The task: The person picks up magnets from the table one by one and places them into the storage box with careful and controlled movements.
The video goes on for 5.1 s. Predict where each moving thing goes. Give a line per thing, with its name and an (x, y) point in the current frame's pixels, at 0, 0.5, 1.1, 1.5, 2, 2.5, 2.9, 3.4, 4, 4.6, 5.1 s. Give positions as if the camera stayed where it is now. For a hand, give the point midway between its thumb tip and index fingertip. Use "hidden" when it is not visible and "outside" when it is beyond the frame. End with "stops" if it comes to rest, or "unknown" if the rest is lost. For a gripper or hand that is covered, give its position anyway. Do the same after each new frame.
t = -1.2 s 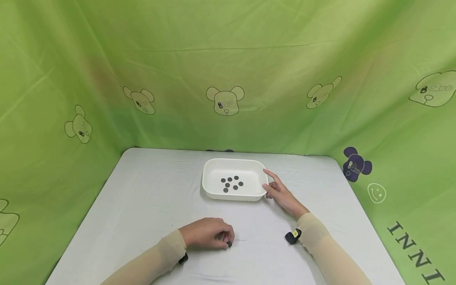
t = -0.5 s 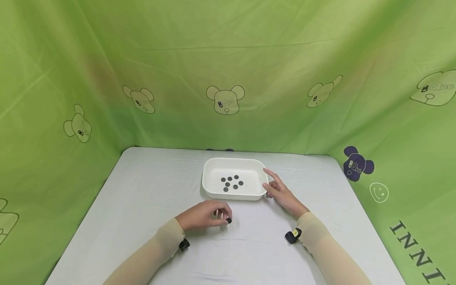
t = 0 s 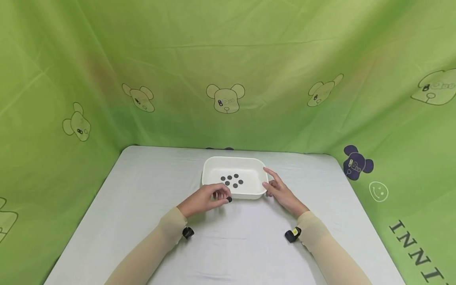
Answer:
small round black magnet: (229, 199) (227, 186) (231, 180) (237, 179) (242, 182) (243, 185) (245, 186) stops
left hand: (241, 200) (240, 187) (243, 181) (248, 180) (253, 182) (255, 185) (257, 186) (257, 186) (258, 187) (257, 184) (253, 178)

